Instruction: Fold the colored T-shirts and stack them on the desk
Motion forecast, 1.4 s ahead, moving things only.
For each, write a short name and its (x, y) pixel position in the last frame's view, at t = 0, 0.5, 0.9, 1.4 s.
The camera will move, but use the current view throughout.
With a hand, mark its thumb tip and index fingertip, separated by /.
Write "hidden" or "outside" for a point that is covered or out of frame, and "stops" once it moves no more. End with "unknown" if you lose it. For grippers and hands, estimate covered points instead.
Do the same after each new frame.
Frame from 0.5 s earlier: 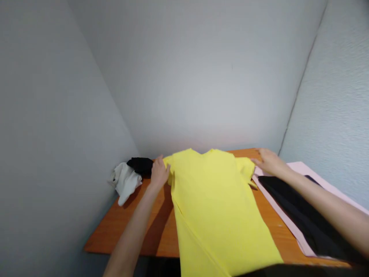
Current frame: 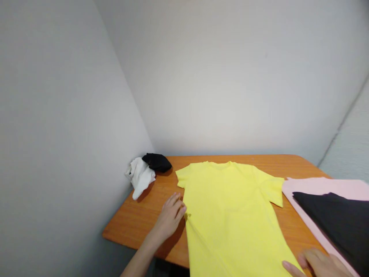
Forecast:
left hand: (184, 208)/(185, 208) (167, 170)/(166, 170) (217, 249)/(223, 222) (185, 251)/(186, 253)

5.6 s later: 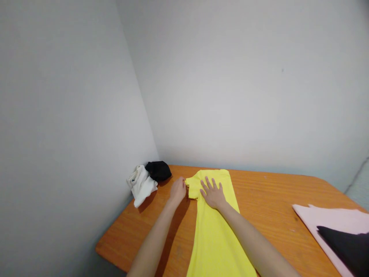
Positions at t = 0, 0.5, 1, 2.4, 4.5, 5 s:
yellow T-shirt: (214, 227) (216, 218) (221, 230) outside (358, 260) (358, 260)
left hand: (187, 183)/(186, 183) (190, 178)/(188, 177) (209, 173)/(207, 174) outside (262, 228)/(251, 211) (140, 193)/(142, 192)
right hand: (201, 192)/(202, 181) (197, 194)/(203, 180) (194, 203)/(201, 191) outside unknown

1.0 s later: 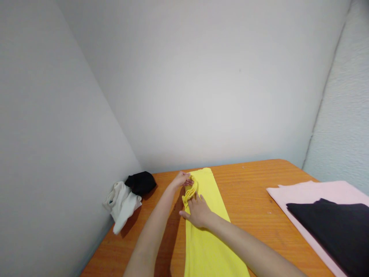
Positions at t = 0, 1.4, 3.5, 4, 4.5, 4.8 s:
yellow T-shirt: (209, 235) outside (312, 241) stops
white T-shirt: (122, 204) (122, 204) (122, 204) (120, 202) outside outside
left hand: (192, 176)/(192, 177) outside (244, 220)/(233, 206) (118, 217)/(121, 215) outside outside
right hand: (180, 211)/(187, 196) outside unknown

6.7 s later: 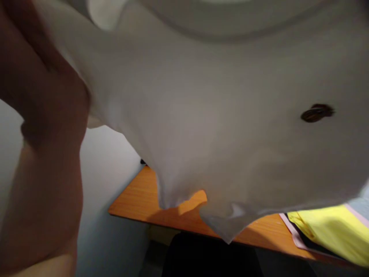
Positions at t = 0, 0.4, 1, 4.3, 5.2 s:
white T-shirt: hidden (229, 195) (212, 187) (202, 198) (196, 191)

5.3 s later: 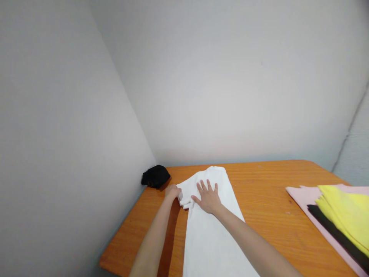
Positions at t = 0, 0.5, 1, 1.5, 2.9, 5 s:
white T-shirt: (210, 229) (219, 225) (230, 252) outside (326, 274) outside
black garment: (156, 176) (156, 176) (156, 176) (156, 176) (156, 176) (218, 243)
left hand: (181, 188)/(178, 186) (207, 183)/(206, 182) (202, 219)/(205, 203) outside (238, 221)/(228, 204) (178, 229)/(191, 227)
right hand: (193, 196)/(198, 184) (190, 212)/(195, 201) outside outside (362, 251)/(327, 225) unknown

